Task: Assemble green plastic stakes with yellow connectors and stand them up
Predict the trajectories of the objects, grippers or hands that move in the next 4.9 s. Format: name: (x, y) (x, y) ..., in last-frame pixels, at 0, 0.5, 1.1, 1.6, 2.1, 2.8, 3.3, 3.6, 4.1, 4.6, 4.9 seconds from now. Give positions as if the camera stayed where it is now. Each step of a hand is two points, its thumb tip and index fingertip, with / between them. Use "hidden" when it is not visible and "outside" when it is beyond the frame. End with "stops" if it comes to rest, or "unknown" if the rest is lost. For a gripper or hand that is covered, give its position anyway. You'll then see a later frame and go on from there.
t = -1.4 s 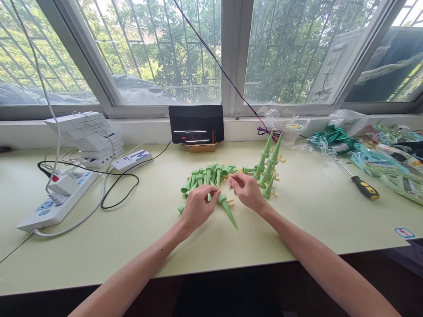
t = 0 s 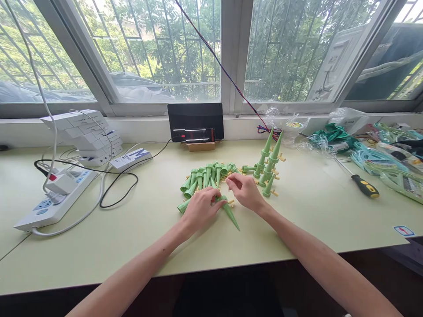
green plastic stake: (229, 211) (227, 204) (220, 192) (218, 191) (217, 194) stops
left hand: (225, 200)/(221, 200) (221, 195)/(219, 195) (217, 187)/(215, 187) (215, 183)/(213, 183) (214, 182)/(213, 182) (214, 182)/(213, 182) (215, 181)/(213, 182) (215, 181)/(213, 182) (215, 181)/(215, 182) (216, 182)/(216, 180) (219, 185)/(215, 182)

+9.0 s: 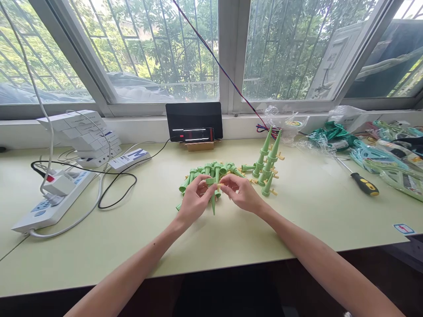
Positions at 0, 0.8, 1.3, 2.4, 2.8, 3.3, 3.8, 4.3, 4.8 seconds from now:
right hand: (220, 187)/(220, 188) (219, 188)/(221, 188) (222, 184)/(226, 195) (219, 189)/(221, 190) (221, 186)/(222, 190) (221, 187)/(222, 192) (221, 187)/(222, 191) (223, 186)/(224, 195) (222, 188)/(221, 191)

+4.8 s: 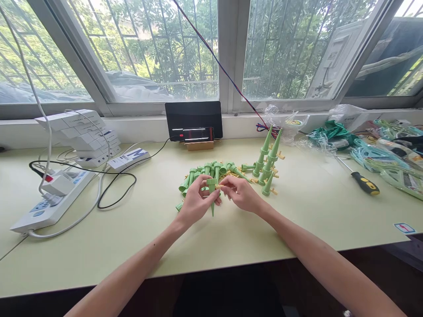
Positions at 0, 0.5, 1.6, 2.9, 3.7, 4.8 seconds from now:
left hand: (222, 190)/(214, 183) (222, 190)/(214, 183) (222, 191)/(215, 184) (222, 194)/(219, 184) (222, 193)/(219, 184) (213, 179)/(207, 183)
right hand: (221, 187)/(221, 191) (222, 187)/(222, 192) (223, 187)/(231, 196) (221, 187)/(229, 198) (222, 186)/(228, 197) (221, 199)/(212, 191)

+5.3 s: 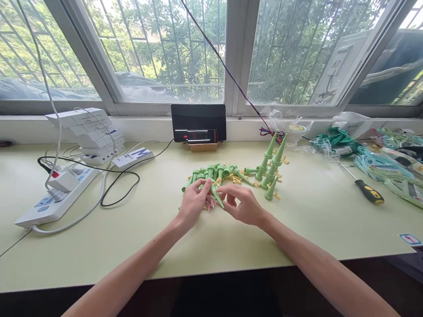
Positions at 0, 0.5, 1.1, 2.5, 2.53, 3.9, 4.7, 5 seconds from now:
green plastic stake: (215, 194) (227, 185) (232, 183) (281, 169) (281, 169) (278, 175) stops
left hand: (215, 180)/(213, 187) (220, 184)/(220, 192) (227, 194)/(221, 205) (229, 206)/(217, 215) (229, 206)/(217, 215) (229, 206)/(216, 214) (231, 212)/(220, 220) (231, 213)/(223, 222)
right hand: (222, 202)/(216, 195) (230, 186)/(227, 184) (236, 179)/(235, 181) (282, 156)/(287, 166) (282, 157)/(287, 167) (276, 165)/(283, 167) (222, 179)/(223, 181) (215, 191)/(218, 188)

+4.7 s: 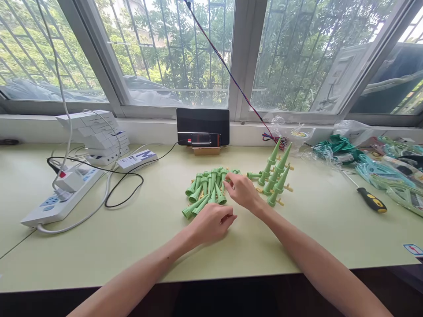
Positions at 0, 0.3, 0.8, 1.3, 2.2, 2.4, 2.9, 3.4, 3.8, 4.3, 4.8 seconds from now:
green plastic stake: (220, 195) (220, 195) (219, 194) (219, 193) (224, 184) (223, 184) (217, 182) (211, 177) (213, 179) (215, 179) (217, 178)
left hand: (234, 216)/(223, 224) (234, 217)/(226, 226) (234, 219)/(226, 228) (235, 219)/(225, 227) (224, 193)/(221, 203) (221, 189)/(219, 190) (221, 185)/(219, 192) (217, 182)/(213, 188) (218, 183)/(213, 190) (220, 185)/(215, 192) (221, 186)/(215, 192)
right hand: (225, 183)/(226, 184) (218, 195)/(221, 192) (219, 196)/(220, 195) (217, 200)/(219, 195) (223, 189)/(227, 187) (224, 187)/(227, 186) (219, 192)/(224, 190) (225, 183)/(225, 188) (221, 196)/(219, 195) (222, 199)/(218, 198) (220, 198)/(221, 204)

